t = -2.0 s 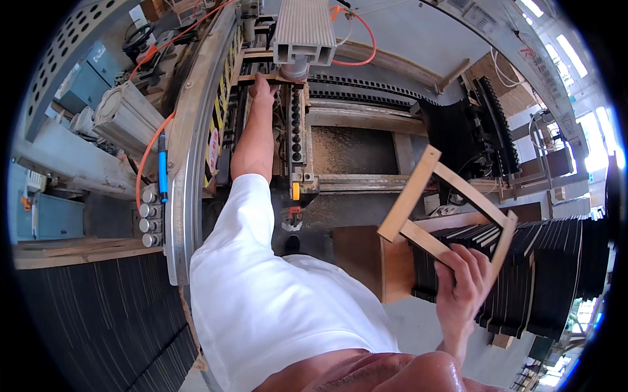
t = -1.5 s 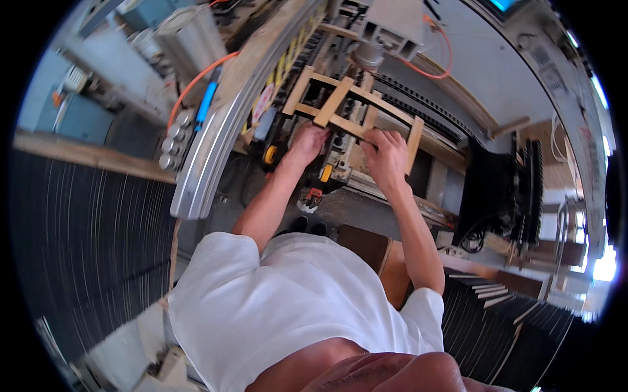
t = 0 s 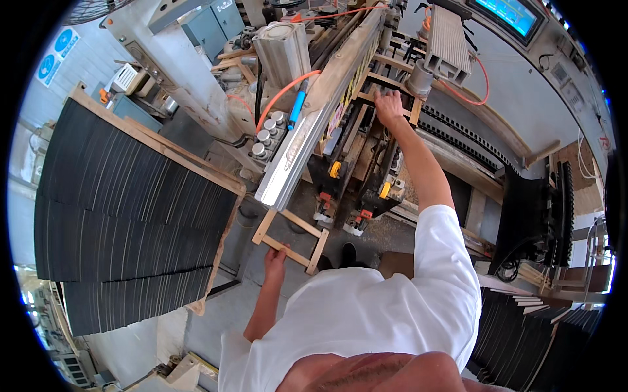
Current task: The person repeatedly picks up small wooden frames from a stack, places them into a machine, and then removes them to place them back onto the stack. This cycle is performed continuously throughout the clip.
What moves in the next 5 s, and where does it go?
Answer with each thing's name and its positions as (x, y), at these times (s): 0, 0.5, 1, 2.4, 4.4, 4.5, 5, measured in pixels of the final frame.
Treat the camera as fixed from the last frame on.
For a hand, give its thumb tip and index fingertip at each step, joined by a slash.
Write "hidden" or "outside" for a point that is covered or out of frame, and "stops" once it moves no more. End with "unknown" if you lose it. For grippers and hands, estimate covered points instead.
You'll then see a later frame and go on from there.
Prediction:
small wooden frame: (290, 239) (295, 245) (303, 237) (301, 246) hidden hidden hidden
small wooden frame: (389, 94) (392, 74) (390, 73) (388, 72) (410, 98) stops
left hand: (284, 249)/(283, 242) (292, 257)/(292, 254) (299, 248)/(300, 246) (300, 253)/(300, 253) (170, 319)/(166, 317) (219, 315)/(212, 312) (317, 226)/(318, 227)
right hand: (383, 105)/(381, 98) (385, 85)/(382, 79) (385, 84)/(382, 80) (383, 81)/(382, 78) (438, 249)/(452, 235) (524, 277)/(544, 262) unknown

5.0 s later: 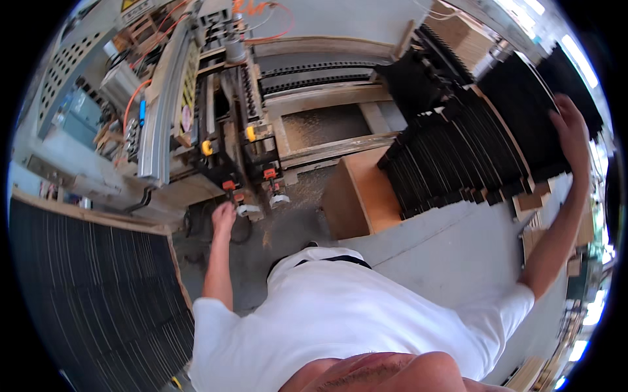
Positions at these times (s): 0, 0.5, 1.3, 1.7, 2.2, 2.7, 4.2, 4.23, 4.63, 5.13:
small wooden frame: (220, 61) (220, 61) (220, 69) (218, 85) (230, 119) (214, 190) (226, 204) (226, 203) (229, 208) (229, 210)
small wooden frame: (567, 86) (514, 53) (293, 71) (233, 87) (225, 85) (224, 76) (217, 64) (219, 62) (225, 72) (222, 74)
left hand: (232, 204)/(234, 205) (224, 97)/(227, 99) (221, 86)/(226, 90) (230, 113)/(232, 110) (225, 150)/(227, 145) (216, 220)/(219, 214) (224, 224)/(227, 223) (223, 223)/(227, 222) (223, 227)/(227, 227) (225, 227)/(228, 227)
right hand: (554, 109)/(554, 98) (538, 119)/(536, 97) (298, 83)/(294, 75) (241, 101)/(238, 95) (232, 96)/(227, 91) (228, 86)/(223, 83) (217, 70)/(213, 68) (217, 70)/(214, 68) (208, 74)/(207, 71) (206, 79)/(204, 76)

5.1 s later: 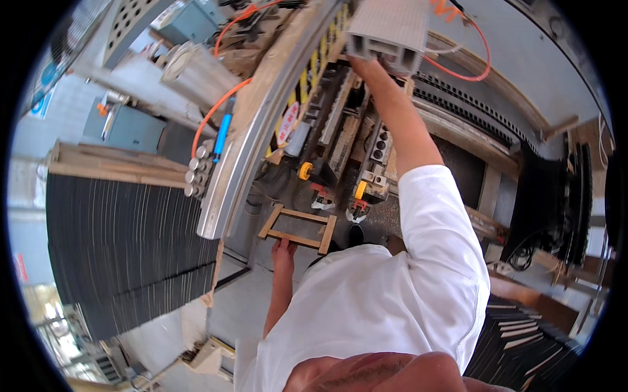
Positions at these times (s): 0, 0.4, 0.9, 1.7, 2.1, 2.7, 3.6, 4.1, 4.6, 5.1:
small wooden frame: (297, 228) (299, 235) (296, 231) (134, 346) (81, 305) (76, 306) hidden hidden hidden hidden
small wooden frame: (371, 61) (362, 47) (367, 44) (374, 53) (374, 53) (374, 53) (374, 53) (374, 53) (378, 54) (373, 89)
left hand: (285, 236)/(288, 235) (290, 243)/(294, 243) (290, 240)/(293, 240) (138, 375)/(133, 362) (78, 319)/(83, 316) (77, 316)/(69, 308) (181, 308)/(181, 297) (357, 136)/(365, 138) (360, 56)/(368, 70) (365, 97)/(367, 101)
right hand: (348, 57)/(348, 52) (362, 59)/(354, 55) (366, 55)/(360, 53) (305, 90)/(304, 75) (254, 254)/(250, 249) (285, 274)/(282, 265) (368, 308)/(373, 302) unknown

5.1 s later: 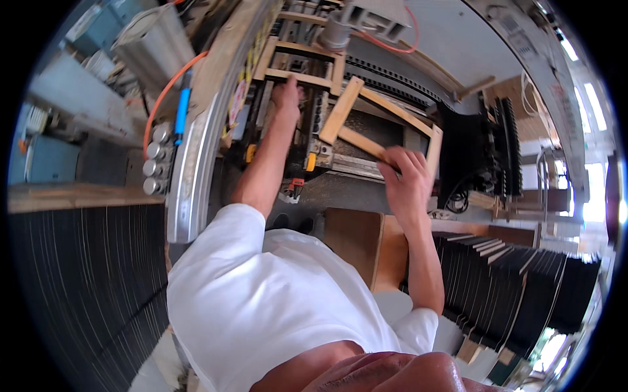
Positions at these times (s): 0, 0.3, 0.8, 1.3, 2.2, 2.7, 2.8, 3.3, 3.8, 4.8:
small wooden frame: (300, 66) (289, 91) (281, 138) (255, 212) (240, 222) (245, 224) (244, 224) (235, 239) (168, 361) hidden
small wooden frame: (385, 132) (305, 89) (294, 69) (290, 53) (295, 29) (290, 26) (292, 26) (298, 29) (297, 24) (296, 46)
left hand: (290, 76)/(291, 80) (287, 115)/(289, 109) (269, 150)/(269, 140) (243, 232)/(243, 221) (235, 235)/(235, 230) (242, 234)/(242, 230) (242, 234)/(242, 231) (235, 246)/(232, 246) (176, 384)/(163, 374) unknown
right hand: (384, 165)/(386, 156) (310, 115)/(312, 106) (295, 90)/(294, 82) (290, 67)/(288, 61) (288, 40)/(287, 38) (283, 41)/(282, 38) (284, 40)/(283, 37) (283, 37)/(284, 32) (286, 37)/(286, 29) (269, 214)/(268, 208)

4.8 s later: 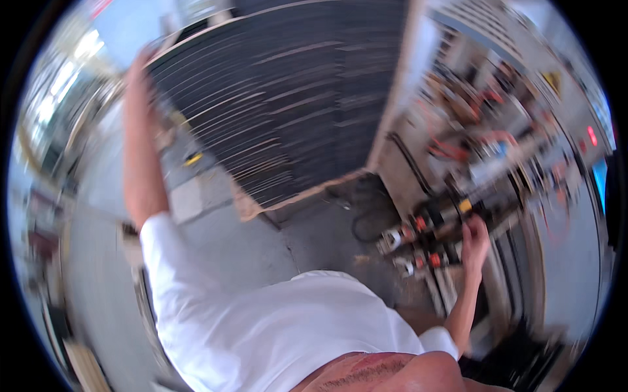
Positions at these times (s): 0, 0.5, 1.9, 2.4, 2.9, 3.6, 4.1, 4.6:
small wooden frame: (525, 181) (525, 181) (519, 179) (509, 192) (504, 196) (458, 221) (429, 217) (441, 222)
small wooden frame: hidden hidden (529, 323) (527, 240) (506, 203) (509, 187) (520, 176) (518, 173)
left hand: (149, 54)/(162, 57) (324, 246)/(319, 246) (509, 176)/(505, 187) (495, 198)/(495, 201) (487, 206)/(489, 205) (418, 228)/(421, 226) (393, 221)/(393, 220) (404, 226)/(404, 228)

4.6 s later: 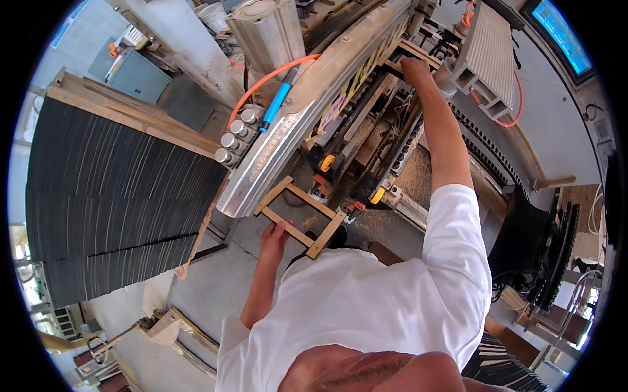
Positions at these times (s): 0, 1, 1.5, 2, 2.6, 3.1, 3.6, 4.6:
small wooden frame: (299, 217) (294, 221) (270, 225) (85, 307) (39, 235) hidden hidden hidden
small wooden frame: (414, 59) (417, 57) (419, 60) (420, 65) (409, 79) stops
left hand: (280, 223)/(286, 221) (284, 230)/(287, 226) (263, 239)/(263, 233) (88, 342)/(83, 324) (38, 258)/(41, 253) (120, 274)/(118, 265) (289, 232)/(292, 231) (374, 114)/(377, 119)
right hand: (409, 72)/(406, 68) (405, 67)/(404, 64) (409, 67)/(405, 60) (410, 55)/(411, 45) (300, 226)/(297, 218) (318, 301)/(320, 295) unknown

